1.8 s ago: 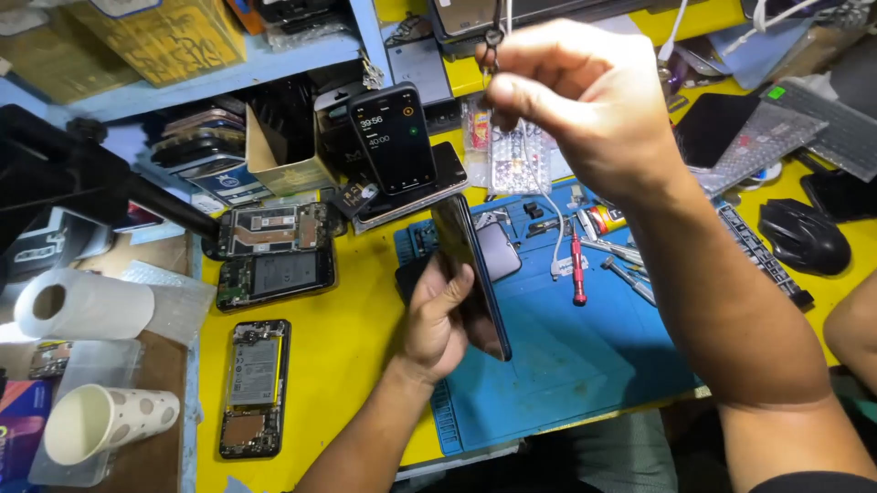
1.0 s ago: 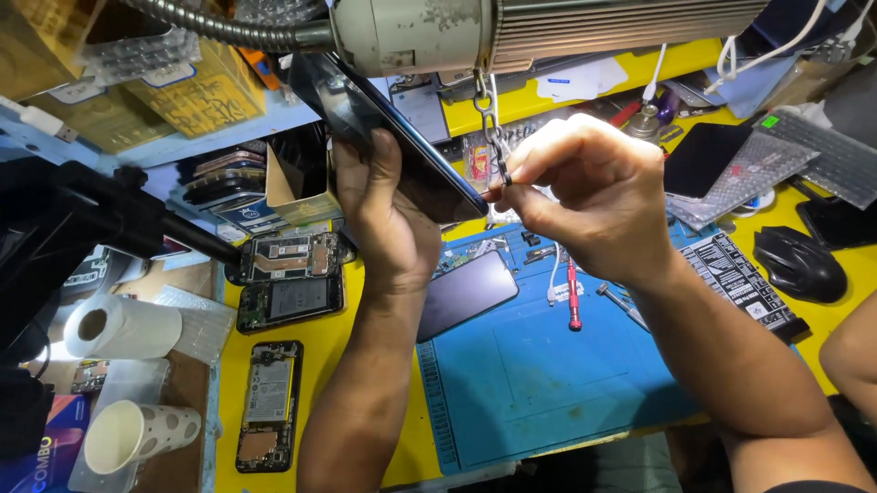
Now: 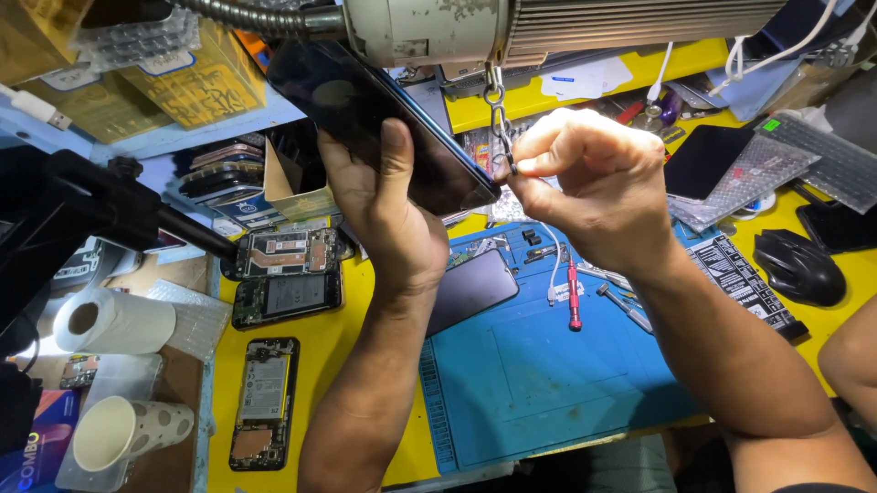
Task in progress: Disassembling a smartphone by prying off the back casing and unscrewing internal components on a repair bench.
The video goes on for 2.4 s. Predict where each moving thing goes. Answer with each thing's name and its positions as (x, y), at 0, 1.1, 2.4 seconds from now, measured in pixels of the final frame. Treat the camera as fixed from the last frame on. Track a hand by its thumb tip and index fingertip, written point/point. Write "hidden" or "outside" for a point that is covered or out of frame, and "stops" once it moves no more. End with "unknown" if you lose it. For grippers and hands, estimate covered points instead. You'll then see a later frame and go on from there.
smartphone with cracked screen: (384, 127) (451, 323) (433, 327)
left hand: (394, 128)/(348, 91) (475, 323)/(441, 304) (458, 330)/(421, 303)
right hand: (507, 180)/(535, 183) (496, 371)/(507, 363) (488, 372)/(480, 365)

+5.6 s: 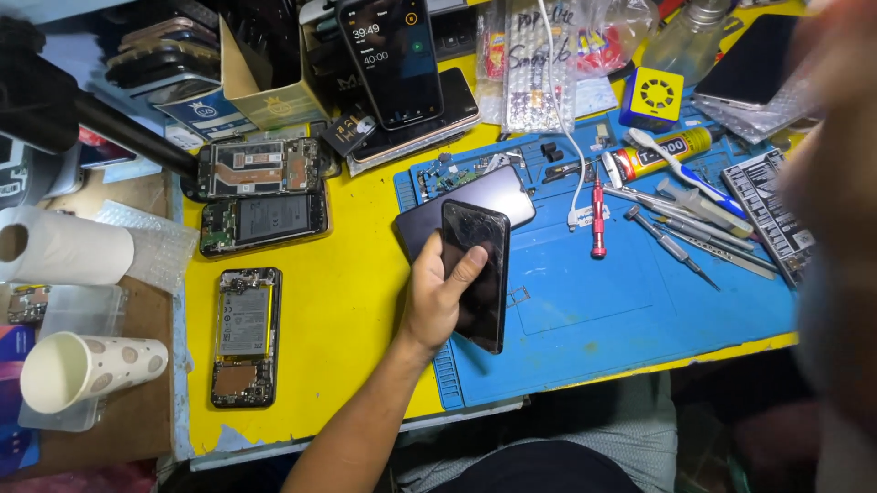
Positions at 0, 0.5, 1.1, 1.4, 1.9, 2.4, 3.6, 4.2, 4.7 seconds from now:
smartphone with cracked screen: (476, 274) (480, 272) (488, 259) (495, 255) (487, 253) (494, 257) (512, 307) (495, 288) (497, 289)
left hand: (486, 252)/(483, 235) (500, 261)/(476, 243) (524, 282)/(454, 197) (530, 279)/(467, 191) (524, 278)/(462, 198) (530, 278)/(471, 211) (523, 344)/(512, 271) (517, 315)/(495, 250) (518, 314)/(498, 250)
right hand: (711, 97)/(707, 48) (524, 254)/(512, 205) (529, 259)/(520, 221) (538, 252)/(529, 221) (531, 255)/(524, 218) (539, 247)/(526, 234) (530, 290)/(517, 270) (535, 312)/(508, 252) (528, 306)/(507, 250)

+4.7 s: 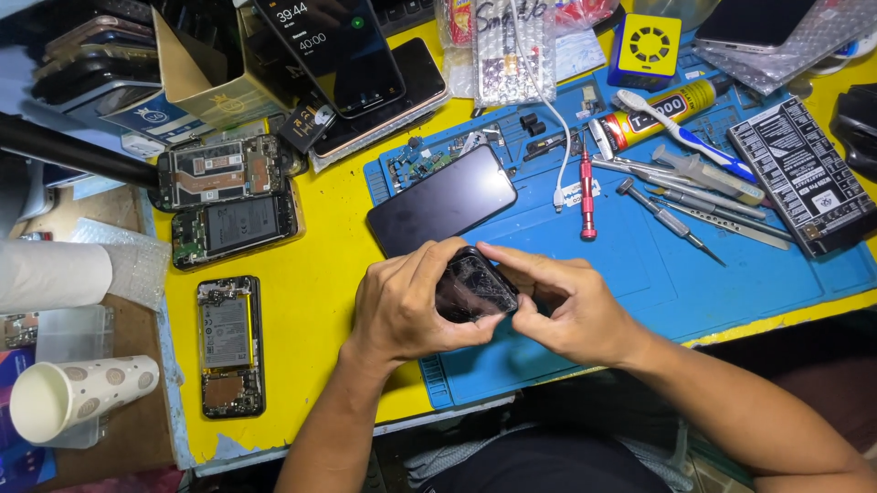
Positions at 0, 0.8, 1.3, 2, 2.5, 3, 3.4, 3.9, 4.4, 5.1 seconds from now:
smartphone with cracked screen: (474, 288) (465, 313) (461, 324) (462, 316) (468, 316) (470, 318) (460, 325) (445, 312) (433, 252) (427, 208)
left hand: (498, 313)/(471, 247) (433, 327)/(430, 299) (450, 325)/(438, 306) (452, 330)/(448, 307) (462, 325)/(460, 304) (476, 331)/(477, 313) (492, 340)/(486, 316) (478, 322)/(456, 323) (431, 273)/(337, 155) (485, 272)/(393, 179)
right hand: (511, 302)/(482, 244) (550, 306)/(533, 276) (546, 307)/(538, 297) (551, 310)/(543, 310) (553, 314)/(550, 317) (529, 313)/(526, 316) (475, 322)/(477, 326) (456, 309)/(456, 302) (520, 323)/(461, 258) (502, 293)/(456, 229)

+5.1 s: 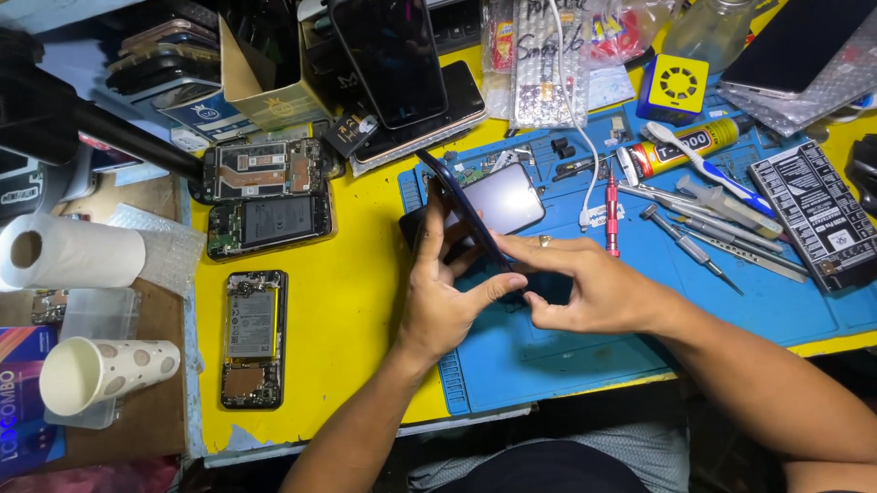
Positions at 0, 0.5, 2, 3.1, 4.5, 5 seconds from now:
smartphone with cracked screen: (466, 215) (467, 227) (503, 284) (532, 286) (510, 320) (523, 305)
left hand: (518, 279)/(436, 185) (528, 285)/(430, 189) (514, 355)/(496, 244) (475, 347)/(539, 277) (496, 333)/(520, 305) (472, 361)/(502, 264)
right hand: (530, 303)/(492, 237) (531, 295)/(502, 242) (548, 311)/(534, 251) (581, 293)/(571, 258) (574, 319)/(558, 311) (588, 315)/(575, 232)

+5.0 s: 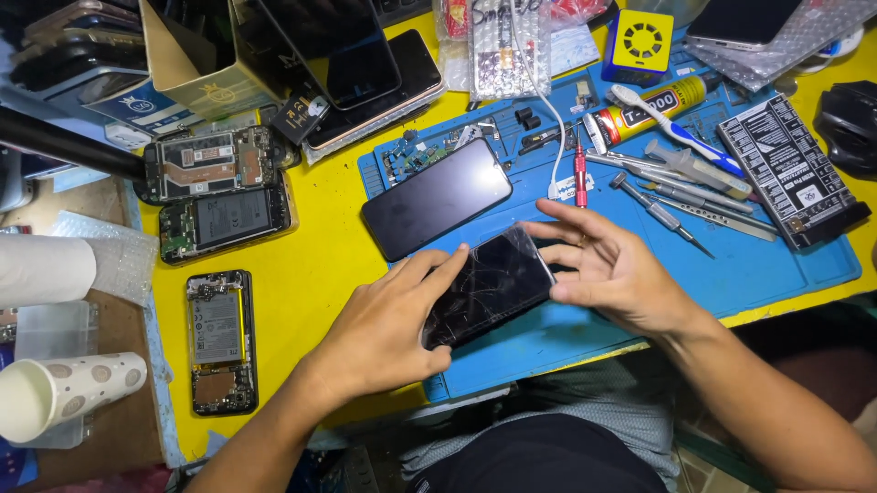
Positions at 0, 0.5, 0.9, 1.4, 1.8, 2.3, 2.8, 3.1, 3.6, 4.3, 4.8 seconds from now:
smartphone with cracked screen: (486, 289) (415, 305) (395, 317) (386, 324) (424, 332) (472, 325) stops
dark phone back cover: (496, 296) (458, 317) (430, 323) (449, 324) (492, 319) (548, 291) stops
red precision screwdriver: (580, 175) (580, 175) (580, 175) (580, 175) (580, 175) (580, 175) (580, 175) (580, 175) (580, 175) (517, 270) (507, 268)
small SIM card tray: (492, 282) (488, 283) (484, 284) (462, 320) (500, 303) (558, 286) (558, 286) (558, 286) (558, 286) hidden hidden
left hand: (442, 349)/(467, 247) (422, 366)/(412, 277) (400, 378)/(386, 298) (371, 369)/(396, 311) (407, 366)/(429, 321) (480, 370)/(461, 310) (282, 482)/(303, 492) outside (438, 321)/(431, 323) (455, 294)/(461, 285) (433, 282)/(438, 279)
right hand: (555, 293)/(540, 208) (493, 286)/(480, 244) (491, 299)/(483, 276) (472, 369)/(468, 339) (518, 326)/(503, 301) (579, 297)/(563, 272) outside/(430, 471) outside/(404, 464) (624, 212)/(575, 203) (538, 284)/(532, 238) (519, 280)/(513, 240)

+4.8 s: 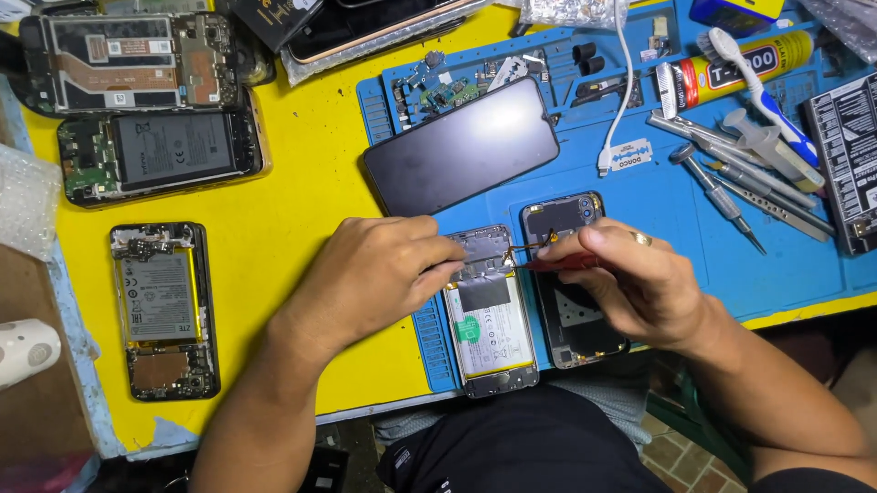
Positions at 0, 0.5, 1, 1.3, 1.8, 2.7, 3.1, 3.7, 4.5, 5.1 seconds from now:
red precision screwdriver: (565, 263) (541, 273) (532, 272) (534, 273) (538, 264) (548, 279) (554, 273) (588, 279) (742, 192) (730, 185)
left hand: (454, 262)/(458, 257) (451, 261)/(455, 255) (457, 270)/(458, 254) (458, 270)/(458, 252) (456, 268)/(460, 254) (458, 267)/(459, 255) (500, 271)/(496, 270) (502, 270)/(501, 283) (527, 265)/(524, 275) (494, 260)/(494, 257)
right hand: (564, 271)/(580, 228) (540, 287)/(507, 290) (545, 285)/(516, 283) (545, 301)/(523, 285) (540, 315)/(527, 272) (552, 303)/(537, 283) (561, 318)/(552, 283) (640, 291)/(653, 281) (768, 189)/(821, 146) (746, 180)/(823, 135)

